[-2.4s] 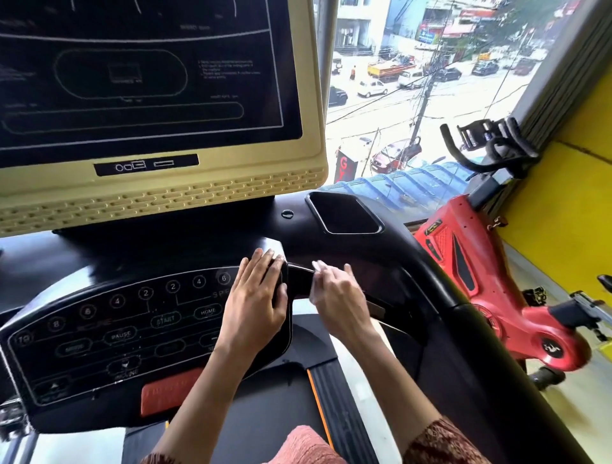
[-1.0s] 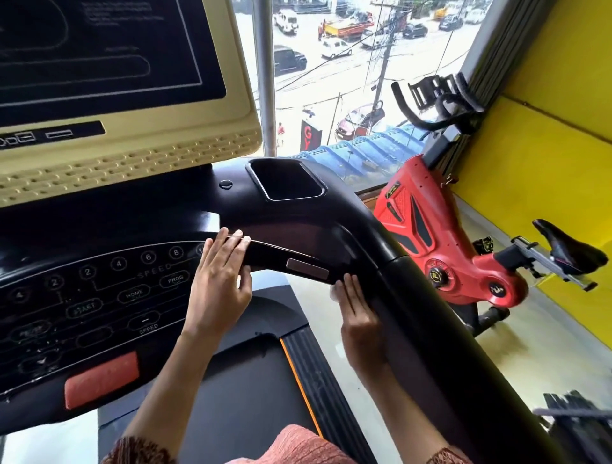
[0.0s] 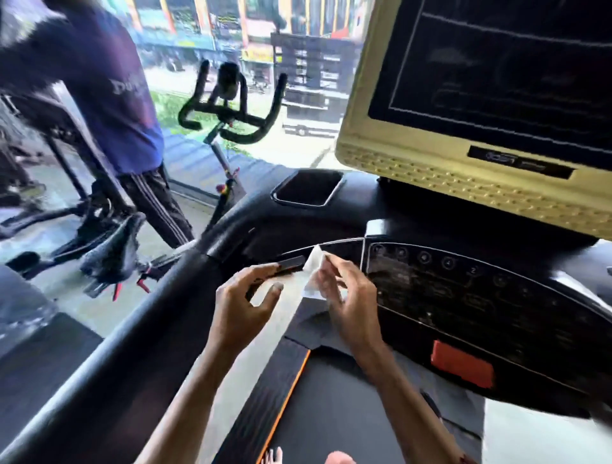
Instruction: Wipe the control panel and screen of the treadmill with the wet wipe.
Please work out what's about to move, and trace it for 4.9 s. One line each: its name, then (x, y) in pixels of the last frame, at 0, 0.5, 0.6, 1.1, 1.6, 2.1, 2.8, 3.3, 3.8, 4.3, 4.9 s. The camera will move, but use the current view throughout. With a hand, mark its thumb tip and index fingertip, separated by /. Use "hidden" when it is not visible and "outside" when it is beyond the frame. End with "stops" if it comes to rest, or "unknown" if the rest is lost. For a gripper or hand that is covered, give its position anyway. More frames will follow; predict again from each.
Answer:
white wet wipe: (317, 273) (250, 270) (239, 270) (239, 273) (258, 268) (335, 251) (305, 260) (283, 263) (293, 263) (267, 264) (268, 265)
left hand: (282, 284)/(282, 267) (212, 271)/(213, 257) (212, 276)/(213, 257) (212, 278)/(212, 258) (232, 276)/(233, 260) (270, 275)/(264, 258) (271, 276)/(266, 257) (270, 275)/(266, 257) (255, 281)/(258, 262) (207, 276)/(212, 254) (207, 280)/(213, 255)
right hand: (324, 265)/(323, 252) (262, 277)/(255, 258) (252, 277)/(251, 260) (251, 280)/(252, 262) (261, 276)/(270, 254) (340, 243)/(351, 241) (319, 269)/(312, 245) (294, 273)/(289, 254) (303, 269)/(295, 249) (272, 279)/(259, 263) (280, 268)/(271, 255)

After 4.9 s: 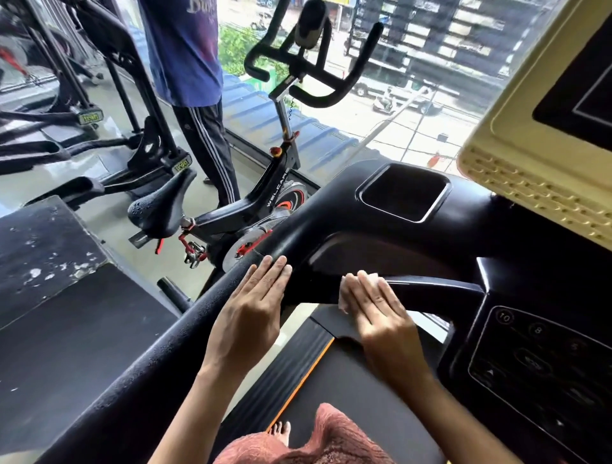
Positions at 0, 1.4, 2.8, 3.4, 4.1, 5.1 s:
white wet wipe: (348, 293) (400, 299) (507, 350) (489, 406) outside outside
left hand: (272, 294)/(283, 264) (365, 301)/(355, 275) (448, 320)/(465, 287) (459, 377)/(476, 338) (484, 409)/(507, 372) outside/(578, 400)
right hand: (363, 303)/(352, 278) (426, 298)/(423, 274) (492, 358)/(515, 318) (463, 413)/(483, 385) outside outside

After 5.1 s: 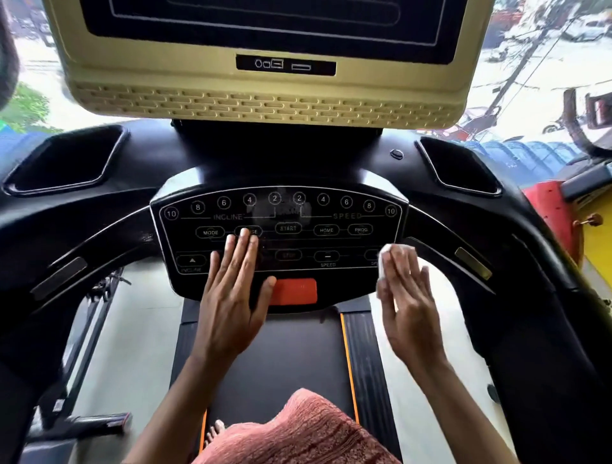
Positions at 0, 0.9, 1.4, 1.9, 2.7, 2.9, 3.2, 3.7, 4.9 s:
white wet wipe: (394, 260) (270, 235) (248, 208) (209, 213) (190, 210) (203, 189) (149, 198) (185, 215) (313, 191)
left hand: (268, 273)/(249, 236) (223, 280)/(205, 243) (198, 270)/(169, 233) (166, 260)/(138, 225) (150, 255)/(125, 214) (135, 260)/(108, 222) (120, 265)/(102, 229) (138, 252)/(124, 218) (256, 228)/(250, 192)
right hand: (385, 280)/(389, 252) (297, 261)/(265, 242) (266, 234)/(235, 210) (247, 247)/(203, 218) (193, 242)/(167, 202) (205, 228)/(185, 186) (155, 236)/(133, 204) (184, 243)/(171, 215) (315, 216)/(319, 186)

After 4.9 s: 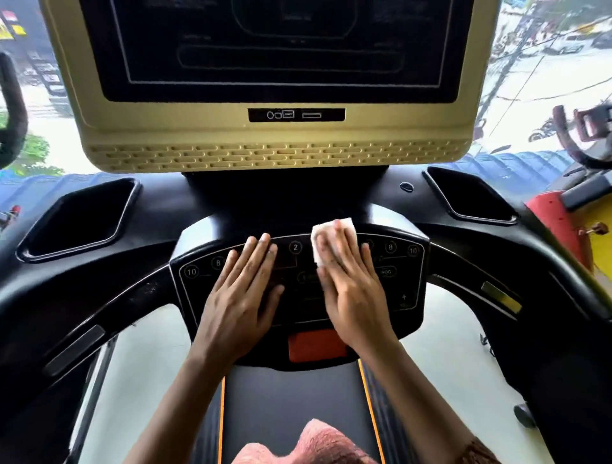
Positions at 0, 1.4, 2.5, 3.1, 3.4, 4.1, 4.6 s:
white wet wipe: (333, 237) (411, 285) (389, 289) (389, 318) (399, 318) (334, 334) (310, 337)
left hand: (279, 280)/(270, 243) (328, 286)/(321, 250) (288, 323)/(281, 282) (286, 337)/(281, 297) (287, 338)/(281, 297) (274, 347)/(268, 306) (240, 362)/(236, 341)
right hand: (337, 262)/(339, 231) (409, 291)/(427, 260) (382, 311)/(383, 276) (374, 340)/(379, 306) (388, 342)/(392, 307) (334, 358)/(330, 321) (313, 361)/(308, 326)

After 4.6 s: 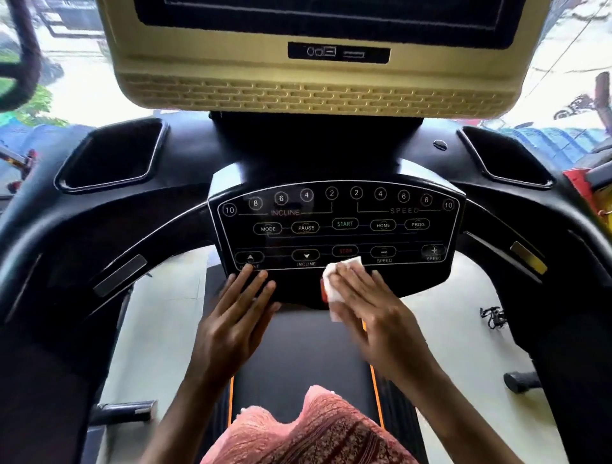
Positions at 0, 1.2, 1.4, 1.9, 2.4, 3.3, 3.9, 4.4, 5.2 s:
white wet wipe: (340, 280) (248, 252) (215, 197) (218, 197) (181, 214) (306, 183) (277, 226) (303, 184) (443, 216)
left hand: (272, 299)/(268, 280) (215, 255)/(194, 219) (209, 251)/(188, 216) (204, 254)/(187, 218) (173, 264)/(157, 234) (231, 231)/(211, 194) (229, 233)/(211, 196) (275, 229)/(265, 193) (326, 242)/(320, 206)
right hand: (343, 302)/(338, 271) (244, 270)/(230, 239) (221, 221)/(209, 191) (218, 223)/(209, 189) (193, 229)/(173, 203) (290, 211)/(290, 173) (286, 256)/(264, 222) (312, 212)/(308, 174) (427, 235)/(438, 207)

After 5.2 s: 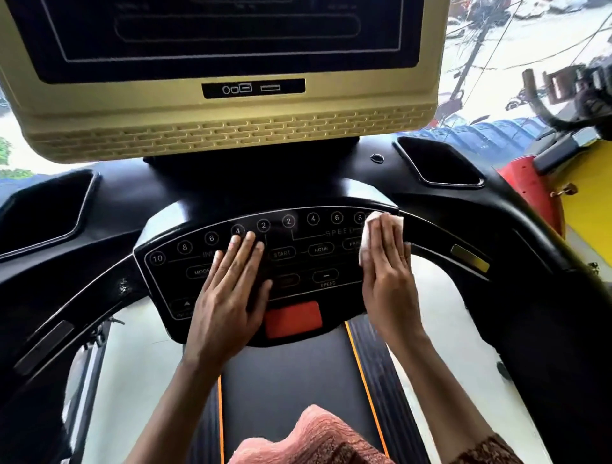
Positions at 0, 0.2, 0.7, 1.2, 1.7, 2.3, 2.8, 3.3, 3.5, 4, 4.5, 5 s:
white wet wipe: (380, 232) (322, 262) (347, 258) (361, 294) (313, 308) (246, 326) (186, 316) (185, 315) (190, 275) (117, 272) (184, 274) (227, 216)
left hand: (265, 276)/(254, 239) (264, 276)/(254, 241) (266, 277)/(256, 241) (266, 278)/(256, 242) (265, 281)/(256, 244) (216, 348)/(206, 323) (174, 341)/(162, 325) (170, 336)/(157, 315) (135, 328)/(126, 307) (84, 319)/(73, 297) (88, 320)/(77, 300) (177, 298)/(156, 263)
right hand: (367, 253)/(375, 223) (319, 290)/(315, 256) (337, 280)/(336, 247) (337, 321)/(345, 285) (302, 331)/(302, 295) (261, 360)/(233, 330) (207, 336)/(178, 310) (197, 334)/(169, 306) (202, 296)/(181, 263) (137, 296)/(101, 265) (206, 299)/(179, 272) (228, 254)/(219, 214)

